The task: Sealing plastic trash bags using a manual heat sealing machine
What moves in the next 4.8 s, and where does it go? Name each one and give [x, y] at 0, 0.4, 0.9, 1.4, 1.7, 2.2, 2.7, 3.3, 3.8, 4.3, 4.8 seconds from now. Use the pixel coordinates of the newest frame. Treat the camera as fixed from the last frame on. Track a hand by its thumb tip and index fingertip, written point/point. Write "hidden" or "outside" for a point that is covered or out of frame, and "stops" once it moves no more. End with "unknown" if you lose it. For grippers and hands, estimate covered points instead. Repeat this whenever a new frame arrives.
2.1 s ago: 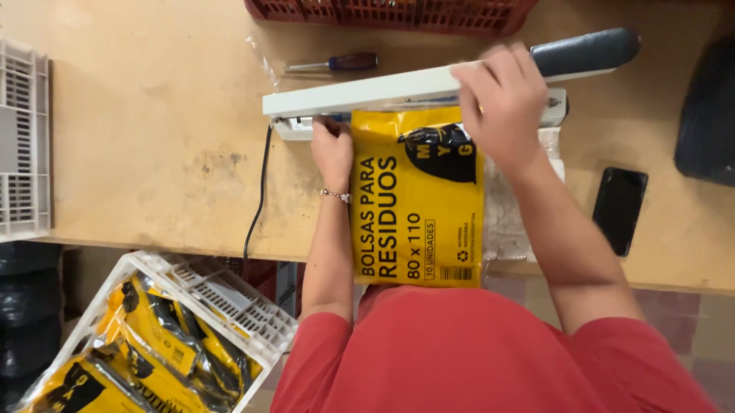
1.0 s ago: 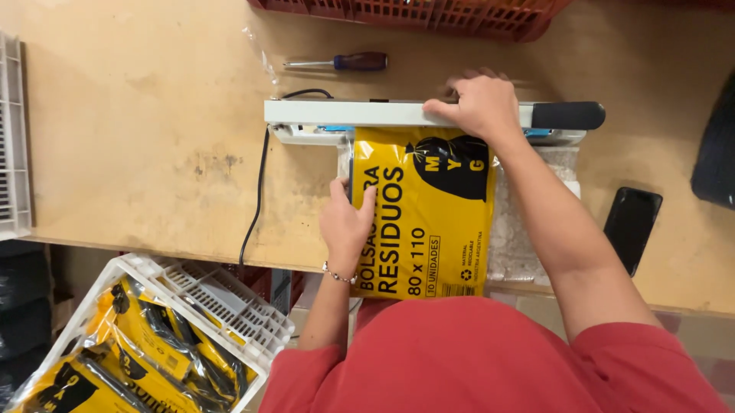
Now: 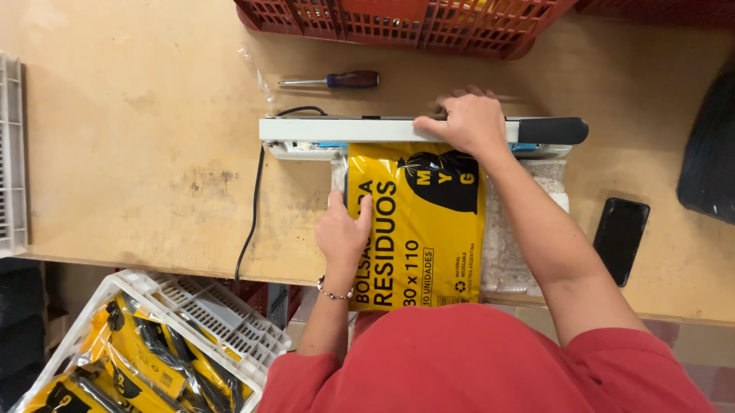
white heat sealer arm with dark grip: [424, 130] [423, 128] [425, 120] [442, 79] stops
yellow trash bag pack: [415, 226] [413, 227] [412, 228] [394, 238] [357, 152] hidden hidden hidden hidden hidden hidden
yellow trash bag pack: hidden hidden hidden hidden hidden outside [137, 391] [145, 351] [427, 268] [422, 222] [424, 212]
left hand: [373, 198]/[347, 197] [372, 197]/[345, 197] [362, 198]/[350, 205] [333, 249]/[328, 249] [268, 279]/[242, 273] [186, 373]/[181, 380] [182, 389]/[180, 393] [219, 368]/[211, 362] [371, 240]/[342, 212] [342, 149]/[348, 143] [336, 134]/[340, 141]
right hand: [414, 122]/[439, 116] [414, 120]/[438, 117] [425, 98]/[434, 99] [449, 242]/[472, 198] [448, 194]/[456, 171] unknown

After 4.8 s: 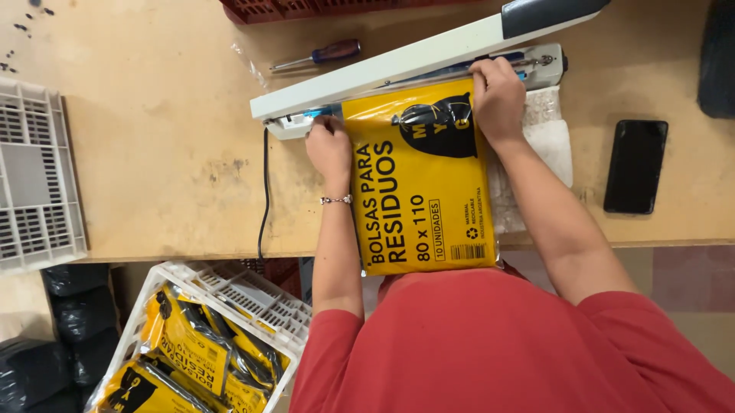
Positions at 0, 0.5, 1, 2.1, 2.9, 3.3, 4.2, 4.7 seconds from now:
white heat sealer arm with dark grip: [430, 54] [429, 59] [413, 85] [417, 88] [424, 67] [406, 44] stops
yellow trash bag pack: [419, 176] [419, 177] [408, 178] [413, 178] [415, 188] [401, 199] hidden hidden
left hand: [331, 118]/[337, 125] [331, 117]/[334, 118] [360, 157]/[345, 159] [361, 197]/[349, 201] [363, 164]/[356, 170] [354, 190]/[353, 194] [250, 286]/[233, 285] [227, 351]/[209, 343]
right hand: [478, 69]/[469, 68] [396, 36]/[422, 40] [403, 57]/[428, 70] [404, 57]/[425, 66] [422, 29]/[411, 36] [455, 146]/[468, 120] outside outside

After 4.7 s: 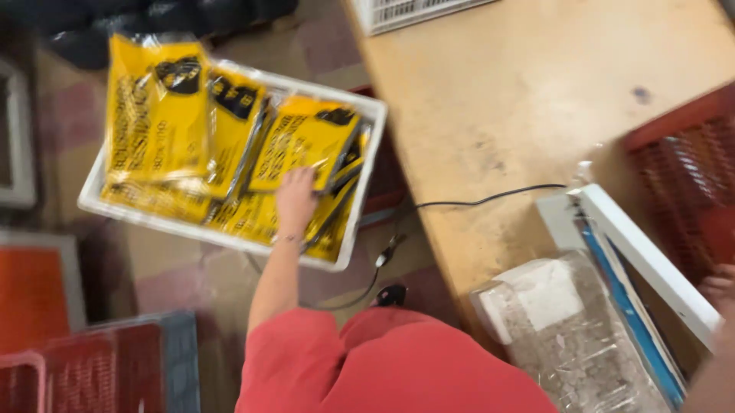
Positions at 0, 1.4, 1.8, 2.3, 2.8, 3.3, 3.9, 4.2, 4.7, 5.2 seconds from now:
yellow trash bag pack: [304, 143] [590, 337] [562, 352] [562, 353] [562, 340] [558, 350] [545, 348] [548, 346] [539, 334] [569, 347]
left hand: [306, 193]/[313, 175] outside [546, 373]/[571, 346] [538, 378]/[570, 345] [584, 298]/[580, 268] [578, 275]/[574, 265] [596, 257]/[583, 255] [592, 258]/[589, 254] [580, 253]/[565, 243] [554, 338]/[578, 323]
right hand: [725, 270]/[714, 261] [590, 388]/[579, 356] [532, 365]/[567, 351] [578, 344]/[622, 342] [633, 365]/[651, 362] [663, 390]/[662, 390] [661, 390]/[665, 382] [672, 388]/[674, 375] [657, 386]/[652, 376] [560, 351]/[585, 333]

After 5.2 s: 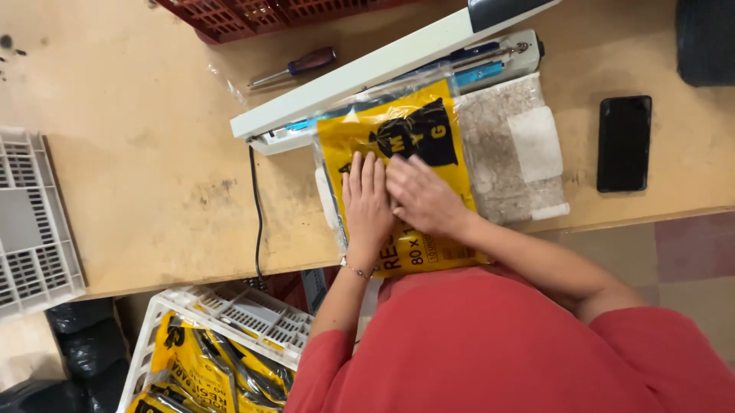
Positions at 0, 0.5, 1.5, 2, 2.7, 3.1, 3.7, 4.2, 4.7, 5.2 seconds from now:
white heat sealer arm with dark grip: [402, 54] [402, 54] [402, 54] [402, 54] [384, 81] [384, 81] [377, 82] [379, 77] [382, 80] [384, 80]
yellow trash bag pack: [402, 179] [410, 184] [403, 178] [401, 178] [404, 184] [399, 183] [399, 165] [402, 154] [402, 169] [403, 175]
left hand: [394, 188]/[381, 160] [411, 196]/[370, 153] [315, 123]/[315, 116] [311, 118]/[309, 114] [312, 122]/[306, 134] [340, 155]/[319, 159] [349, 154]/[334, 168] [359, 148]/[337, 160] [356, 154]/[335, 164] [352, 155]/[336, 166]
right hand: [389, 214]/[378, 178] [418, 156]/[422, 107] [448, 77]/[437, 78] [459, 79]/[448, 72] [374, 51]/[403, 59] [368, 50]/[408, 60] [360, 68]/[393, 63] [360, 66]/[392, 60] [361, 69]/[390, 67] [361, 67]/[391, 66]

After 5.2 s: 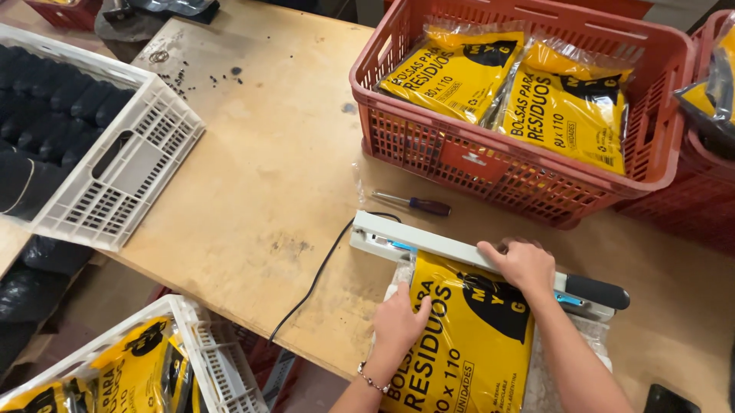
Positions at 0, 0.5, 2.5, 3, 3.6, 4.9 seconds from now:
white heat sealer arm with dark grip: [485, 259] [487, 258] [506, 246] stops
yellow trash bag pack: [129, 367] [129, 367] [144, 385] [234, 340] [462, 354] [455, 346]
left hand: [428, 297]/[407, 296] [427, 296]/[404, 296] [162, 412]/[156, 399] outside [462, 389]/[462, 342] [416, 249]/[417, 254]
right hand: [481, 243]/[497, 254] [482, 242]/[505, 254] [502, 267]/[493, 267] [381, 412]/[340, 329] [485, 388]/[490, 361] [539, 311]/[536, 318]

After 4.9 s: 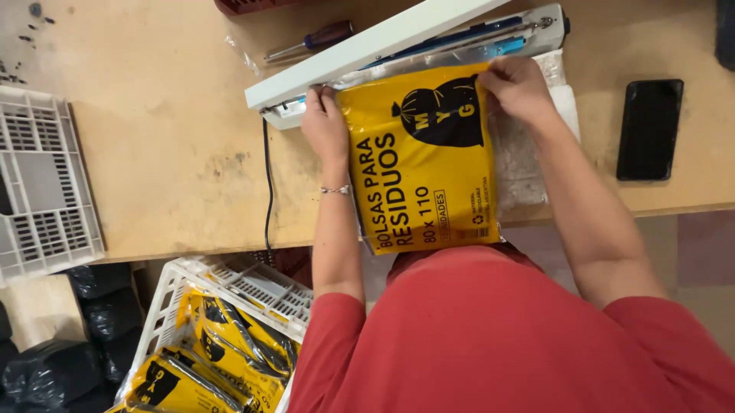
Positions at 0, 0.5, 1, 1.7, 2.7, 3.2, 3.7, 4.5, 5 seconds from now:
white heat sealer arm with dark grip: [413, 25] [413, 25] [413, 25] [413, 25] [413, 25] [403, 54] stops
left hand: [326, 90]/[332, 95] [403, 130]/[397, 108] [397, 143]/[359, 93] [337, 119]/[334, 114] [327, 104]/[324, 109] [327, 110]/[324, 112] [359, 144]/[332, 141] [367, 140]/[341, 143] [368, 137]/[340, 142]
right hand: [479, 76]/[478, 85] [511, 65]/[498, 57] [424, 138]/[428, 90] [485, 66]/[486, 73] [462, 41]/[463, 57] [383, 28]/[422, 41] [383, 44]/[414, 45] stops

